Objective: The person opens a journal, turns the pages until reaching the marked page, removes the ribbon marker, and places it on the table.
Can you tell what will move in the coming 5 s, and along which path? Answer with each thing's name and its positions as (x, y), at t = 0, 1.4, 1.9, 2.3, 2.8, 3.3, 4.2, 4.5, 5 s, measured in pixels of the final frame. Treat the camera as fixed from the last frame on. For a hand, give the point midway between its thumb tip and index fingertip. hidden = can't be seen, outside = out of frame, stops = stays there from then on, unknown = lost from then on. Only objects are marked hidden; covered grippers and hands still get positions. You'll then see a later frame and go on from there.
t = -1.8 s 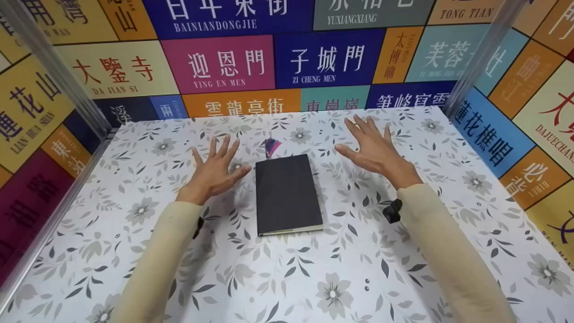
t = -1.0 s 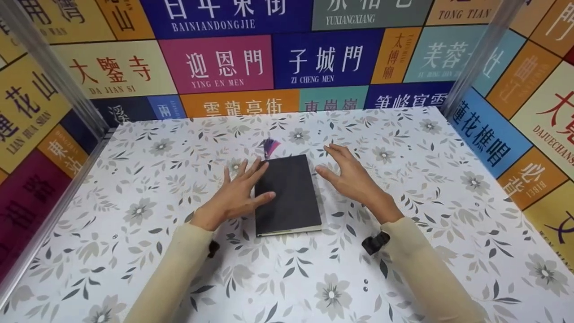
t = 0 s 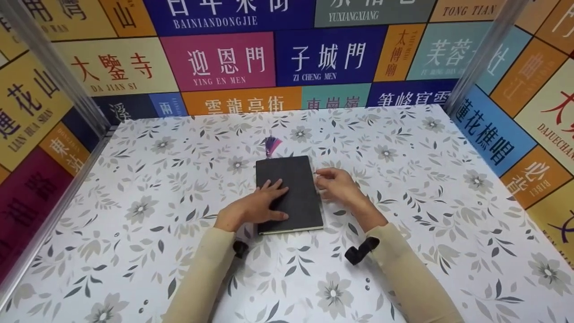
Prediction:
black journal with white pages: (289, 195) (288, 193) (289, 192) (287, 191) (278, 193) (262, 193) stops
left hand: (294, 198) (297, 193) (294, 168) (279, 161) (251, 157) (222, 185) (264, 207) (269, 203) (274, 201)
right hand: (321, 172) (316, 168) (306, 168) (295, 178) (292, 197) (295, 211) unknown

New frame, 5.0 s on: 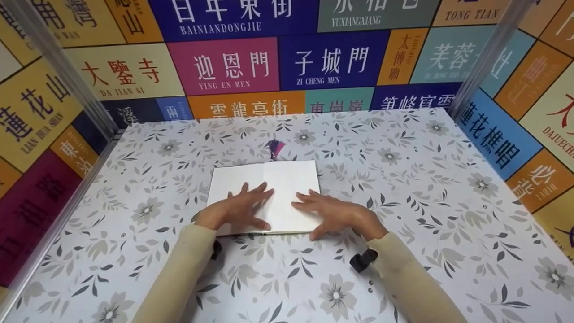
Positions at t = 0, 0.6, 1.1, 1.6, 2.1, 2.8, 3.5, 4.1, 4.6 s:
left hand: (277, 203) (278, 204) (278, 200) (278, 200) (277, 200) (254, 183) (233, 171) (251, 188) (260, 193)
right hand: (308, 216) (311, 215) (317, 197) (322, 173) (316, 175) (282, 177) (268, 212) (270, 211) (279, 197)

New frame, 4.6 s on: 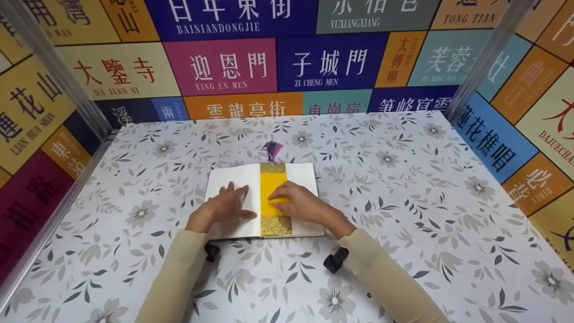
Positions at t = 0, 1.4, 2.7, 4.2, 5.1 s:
yellow bookmark with blue tassel: (274, 198) (283, 198) (335, 147) (338, 193) (341, 190)
right hand: (277, 200) (296, 193) (354, 141) (332, 187) (284, 218)

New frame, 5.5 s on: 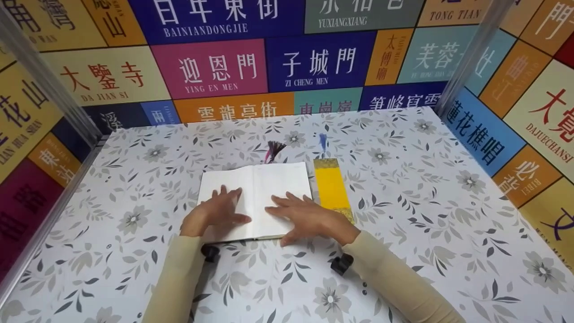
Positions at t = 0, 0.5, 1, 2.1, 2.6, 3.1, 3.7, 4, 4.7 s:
left hand: (251, 199) (251, 199) (251, 199) (249, 199) (242, 204) (214, 188) (201, 169) (210, 176) (237, 204)
right hand: (279, 222) (290, 219) (300, 195) (302, 167) (299, 168) (277, 165) (260, 203) (259, 208) (259, 208)

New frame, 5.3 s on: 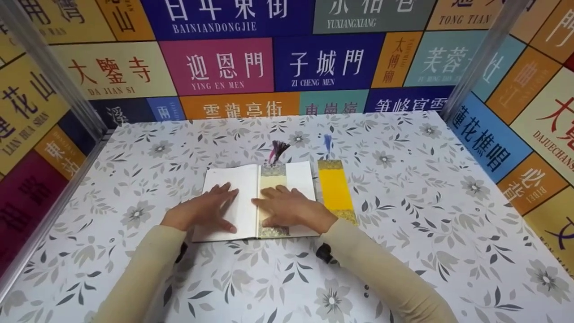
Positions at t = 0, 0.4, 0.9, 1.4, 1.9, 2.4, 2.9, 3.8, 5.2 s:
cream bookmark with black tassel: (274, 199) (274, 199) (273, 199) (273, 198) (275, 199) (276, 196) (287, 176) (344, 129) (366, 190)
right hand: (262, 207) (266, 198) (284, 183) (284, 187) (285, 192) (289, 189) (299, 162) (361, 126) (378, 191)

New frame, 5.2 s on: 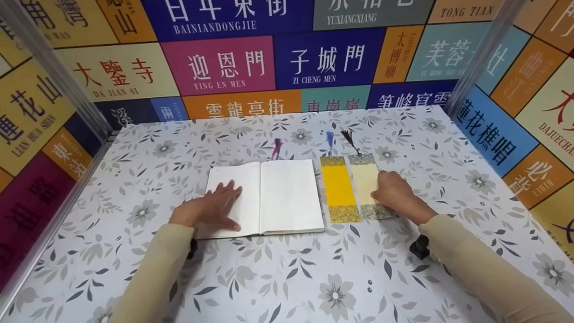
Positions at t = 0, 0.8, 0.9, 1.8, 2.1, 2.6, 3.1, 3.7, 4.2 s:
right hand: (381, 186) (377, 183) (368, 180) (296, 203) (290, 213) (294, 220) (311, 188) (319, 167) (313, 174)

